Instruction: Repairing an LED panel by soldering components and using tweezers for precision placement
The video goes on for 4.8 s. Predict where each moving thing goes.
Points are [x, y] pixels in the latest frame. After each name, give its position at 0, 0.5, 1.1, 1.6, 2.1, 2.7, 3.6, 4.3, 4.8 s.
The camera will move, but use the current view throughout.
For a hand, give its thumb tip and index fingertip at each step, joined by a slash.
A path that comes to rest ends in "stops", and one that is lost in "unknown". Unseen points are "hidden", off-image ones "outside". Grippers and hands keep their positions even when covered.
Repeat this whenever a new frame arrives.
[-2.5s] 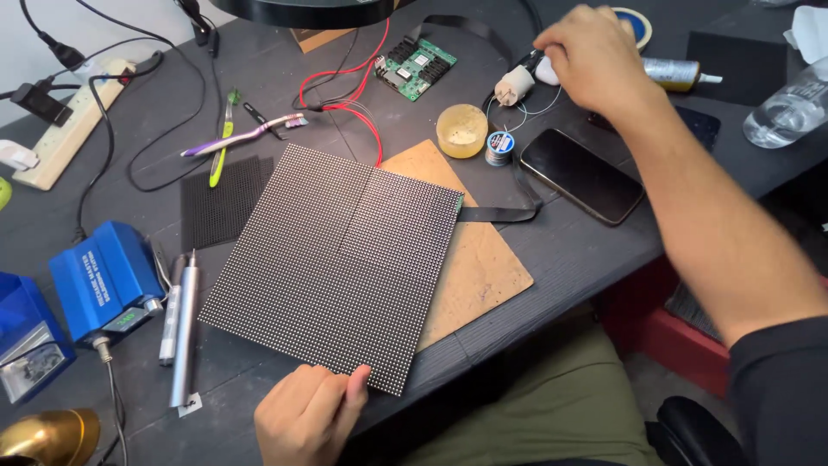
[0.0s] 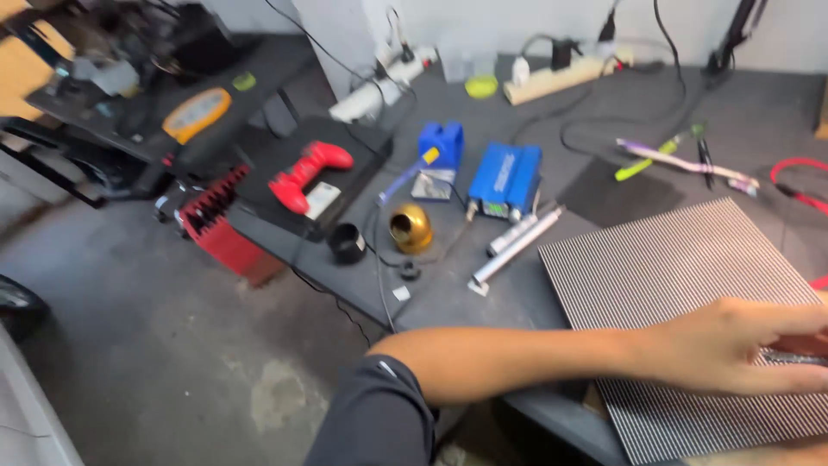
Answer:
black component tape strip: [796, 356] outside [820, 334] [802, 334] [805, 341] [809, 347] [791, 336] [767, 355] [750, 362]
left hand: [819, 383]/outside [794, 326]/[803, 300] [801, 329]/[813, 297] [789, 323]/[800, 302] [790, 327]/[797, 320] [796, 342]/[794, 341] [783, 347]/[801, 344] [761, 355]/[773, 341] [739, 367]/[774, 330]

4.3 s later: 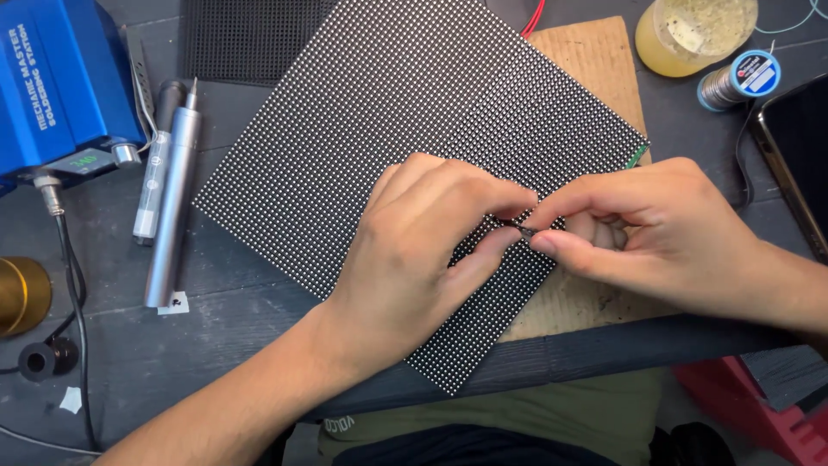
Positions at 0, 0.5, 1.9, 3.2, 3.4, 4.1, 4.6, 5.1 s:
square LED matrix panel: [420, 168] [420, 168] [420, 168] [420, 168] [420, 168] [420, 168] [438, 178] [432, 185]
black component tape strip: [523, 229] [512, 248] [675, 86] [693, 60] stops
left hand: [516, 228]/[522, 207] [501, 245]/[518, 182] [535, 262]/[507, 267] [287, 122]/[319, 119] [130, 78]/[101, 75] [135, 43]/[127, 15] [150, 31]/[136, 4] unknown
right hand: [536, 243]/[532, 235] [525, 253]/[519, 236] [690, 7]/[694, 37] [579, 212]/[560, 211] [574, 224]/[556, 211] [649, 117]/[649, 130] [640, 104]/[631, 109] [637, 118]/[633, 130]

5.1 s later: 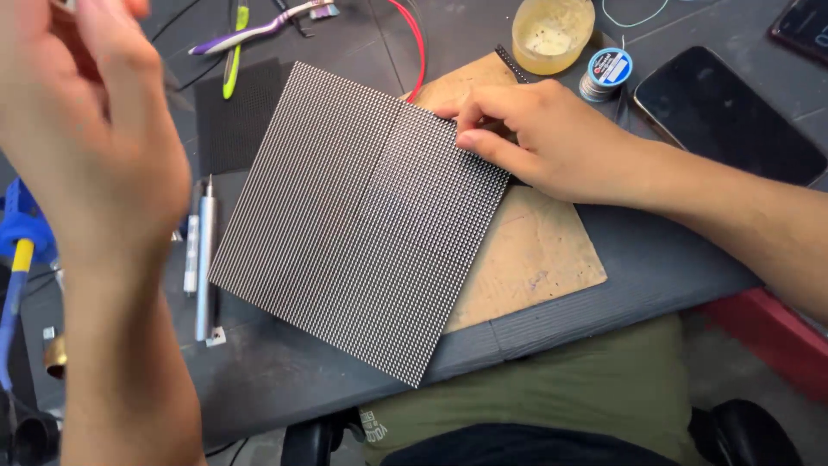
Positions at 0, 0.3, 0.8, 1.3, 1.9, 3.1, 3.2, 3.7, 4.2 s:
square LED matrix panel: [362, 217] [356, 237] [345, 249] [344, 259] [352, 253] stops
metal tweezers: hidden [316, 144] [319, 195] [339, 192] [378, 168] [415, 170] [418, 170] stops
left hand: [86, 2]/[135, 22] [273, 93]/[297, 102] [268, 164]/[298, 166] [337, 158]/[333, 159] [410, 166]/[393, 148] [443, 154]/[431, 136] [447, 156]/[434, 137] [456, 156]/[440, 138] [454, 158]/[439, 137]
right hand: [462, 141]/[469, 148] [455, 157]/[463, 164] [451, 169]/[462, 185] [489, 152]/[489, 153] [509, 210]/[509, 210] [522, 190]/[510, 189] [523, 189]/[512, 190] [522, 188]/[510, 187] [526, 194]/[514, 193]

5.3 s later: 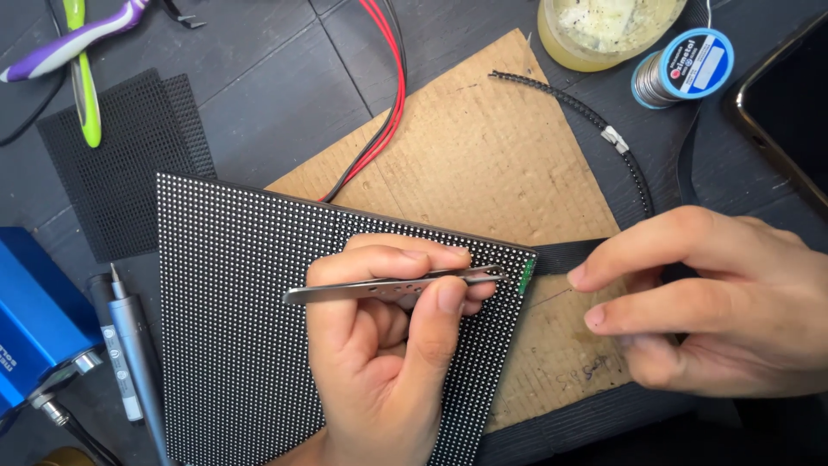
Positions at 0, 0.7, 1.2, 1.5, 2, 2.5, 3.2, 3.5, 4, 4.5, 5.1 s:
metal tweezers: [393, 285] [418, 303] [438, 307] stops
left hand: [440, 289]/[412, 267] [471, 304]/[444, 288] [487, 302]/[470, 293] [485, 303]/[466, 288] [490, 302]/[472, 288] [490, 302]/[472, 291] [490, 303]/[472, 292] [493, 304]/[475, 293] [488, 303]/[469, 292] stops
right hand: [605, 312]/[598, 326] [605, 357]/[572, 336] [605, 349]/[573, 334] [606, 351]/[572, 333] [603, 351]/[575, 337] [604, 350]/[576, 336] [603, 354]/[572, 333] stops

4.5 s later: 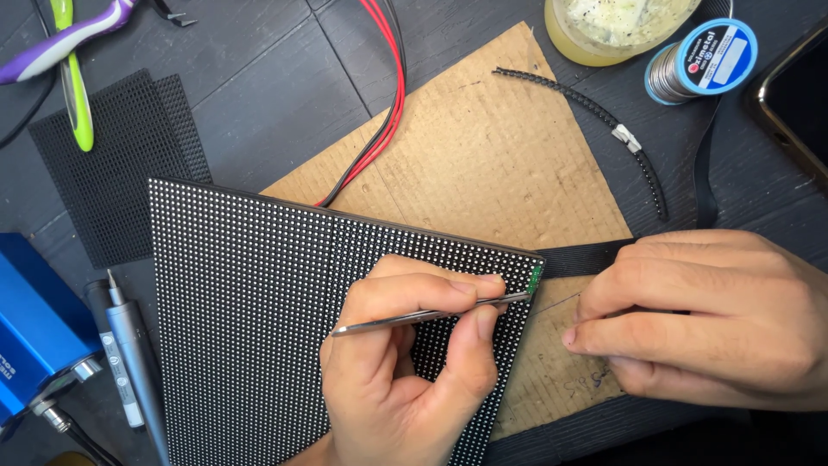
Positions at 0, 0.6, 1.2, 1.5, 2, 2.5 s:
metal tweezers: [430, 315] [430, 315] [433, 315] [427, 315] [385, 311] [478, 457]
left hand: [483, 305]/[463, 297] [483, 308]/[463, 294] [487, 309]/[466, 295] [484, 312]/[457, 298] [432, 339]/[419, 275] outside/[458, 405]
right hand: [605, 357]/[570, 337] [605, 357]/[570, 337] [607, 360]/[577, 339] [607, 357]/[571, 337] [581, 254]/[574, 221] [582, 282]/[563, 269]

